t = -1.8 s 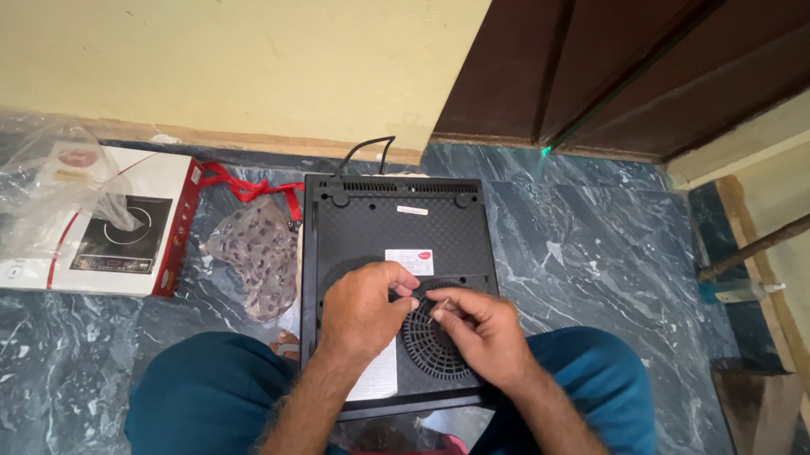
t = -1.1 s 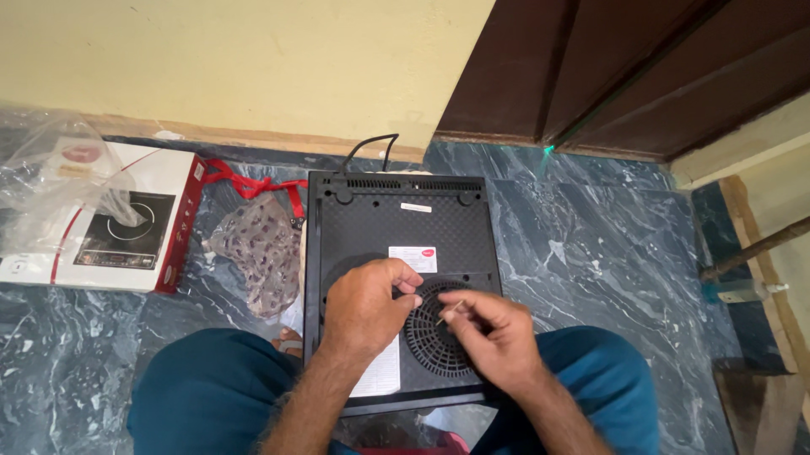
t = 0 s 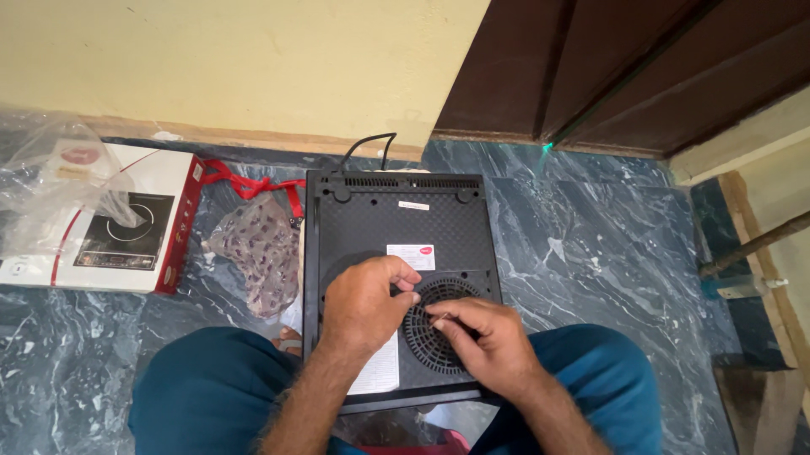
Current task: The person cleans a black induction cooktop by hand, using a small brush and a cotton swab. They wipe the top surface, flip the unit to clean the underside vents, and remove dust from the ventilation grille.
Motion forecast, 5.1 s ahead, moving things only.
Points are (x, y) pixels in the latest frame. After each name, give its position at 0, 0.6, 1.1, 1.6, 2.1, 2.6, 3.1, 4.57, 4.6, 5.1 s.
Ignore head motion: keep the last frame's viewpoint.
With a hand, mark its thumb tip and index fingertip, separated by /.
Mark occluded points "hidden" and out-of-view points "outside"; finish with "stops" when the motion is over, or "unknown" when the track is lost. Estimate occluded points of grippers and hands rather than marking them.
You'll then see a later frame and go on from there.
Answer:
thin wooden cotton swab stick: (439, 318) (441, 320) (441, 327) (459, 346) (480, 367) (504, 392) hidden (490, 319) (490, 319) (486, 325)
left hand: (414, 297)/(413, 279) (414, 297)/(412, 279) (414, 298)/(412, 281) (411, 298)/(409, 281) (403, 309)/(398, 293) (400, 312)/(398, 297) (395, 312)/(396, 296) (418, 353)/(418, 275) stops
right hand: (441, 326)/(435, 307) (446, 326)/(439, 309) (444, 333)/(439, 317) (491, 396)/(492, 320) (469, 413)/(480, 323) (485, 420)/(525, 321) (513, 453)/(537, 353) (488, 323)/(490, 305) (487, 323)/(490, 306) (479, 329)/(481, 316)

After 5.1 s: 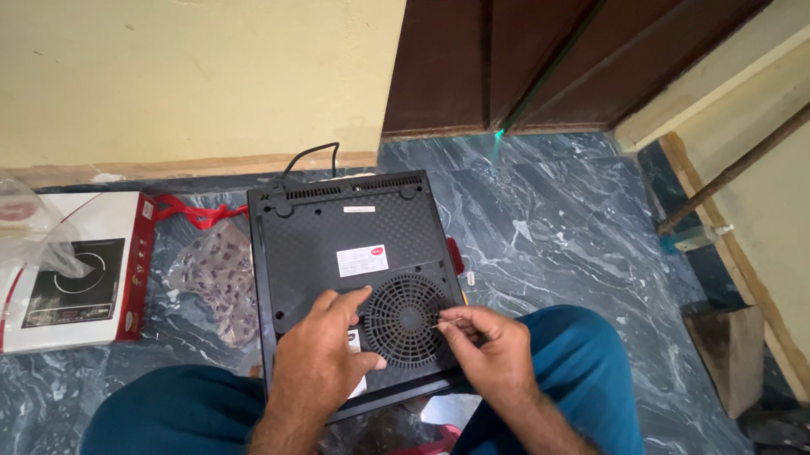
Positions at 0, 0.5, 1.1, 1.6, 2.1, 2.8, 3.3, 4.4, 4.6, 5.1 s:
left hand: (381, 364)/(367, 282) (380, 365)/(368, 283) (381, 364)/(368, 282) (381, 364)/(369, 282) (384, 365)/(368, 286) (382, 366)/(368, 285) (381, 366)/(367, 284) (381, 386)/(367, 298) stops

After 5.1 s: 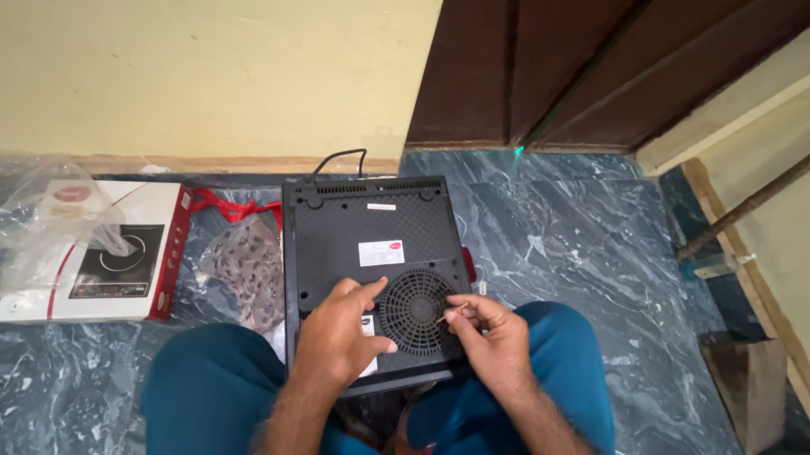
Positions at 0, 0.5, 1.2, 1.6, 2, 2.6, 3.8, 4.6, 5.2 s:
thin wooden cotton swab stick: (451, 313) (450, 316) (447, 316) (445, 319) (444, 321) (446, 314) (442, 322) (438, 324) (428, 329)
right hand: (451, 317)/(451, 300) (446, 321)/(446, 310) (450, 318)/(451, 309) (448, 317)/(448, 310) (449, 322)/(449, 314) (452, 317)/(452, 308) (449, 323)/(449, 317) (442, 327)/(443, 320) (431, 332)/(433, 327)

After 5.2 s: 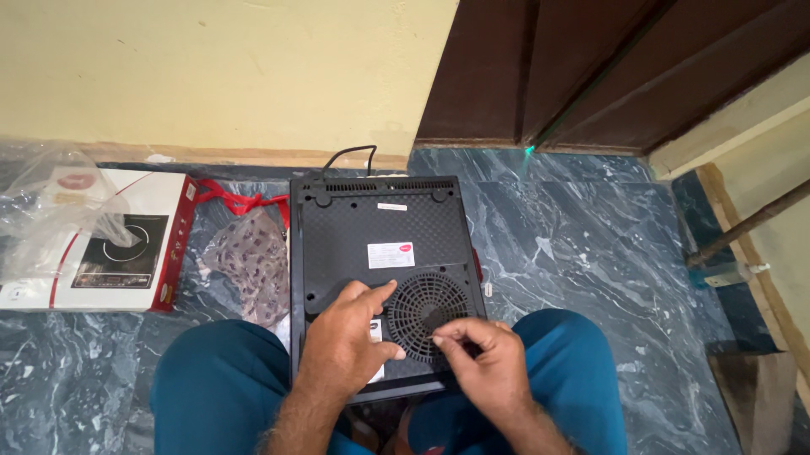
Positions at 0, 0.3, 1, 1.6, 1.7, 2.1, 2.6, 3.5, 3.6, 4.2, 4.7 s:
thin wooden cotton swab stick: (437, 336) (435, 334) (435, 332) (425, 337) (425, 336) (428, 337) (420, 341) (419, 335) (423, 329) (424, 328) (419, 333)

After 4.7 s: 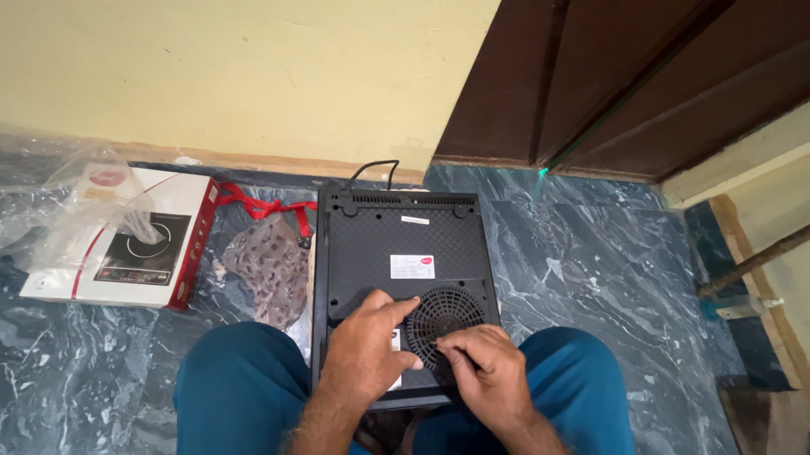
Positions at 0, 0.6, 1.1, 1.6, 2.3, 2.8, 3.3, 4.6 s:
thin wooden cotton swab stick: (435, 344) (432, 335) (437, 329) (436, 332) (437, 328) (442, 316) (438, 322) (443, 310)
right hand: (447, 346)/(444, 341) (445, 338)/(443, 329) (447, 333)/(447, 326) (445, 334)/(441, 328) (449, 332)/(446, 325) (452, 324)/(450, 316) (447, 327)/(445, 321) (449, 310)/(450, 305)

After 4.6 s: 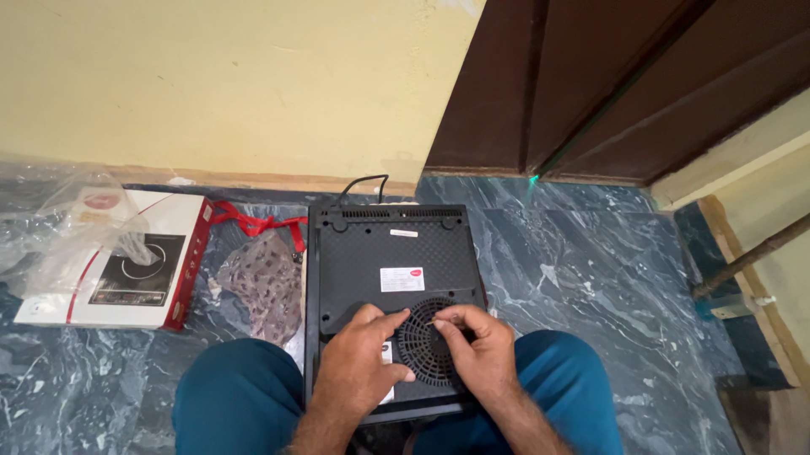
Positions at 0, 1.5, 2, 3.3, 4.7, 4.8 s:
thin wooden cotton swab stick: (433, 322) (433, 328) (437, 324) (436, 324) (434, 341) (434, 342)
right hand: (439, 322)/(439, 316) (436, 328)/(436, 321) (441, 325)/(441, 320) (441, 324)/(441, 319) (440, 344)/(440, 338) (440, 345)/(440, 338)

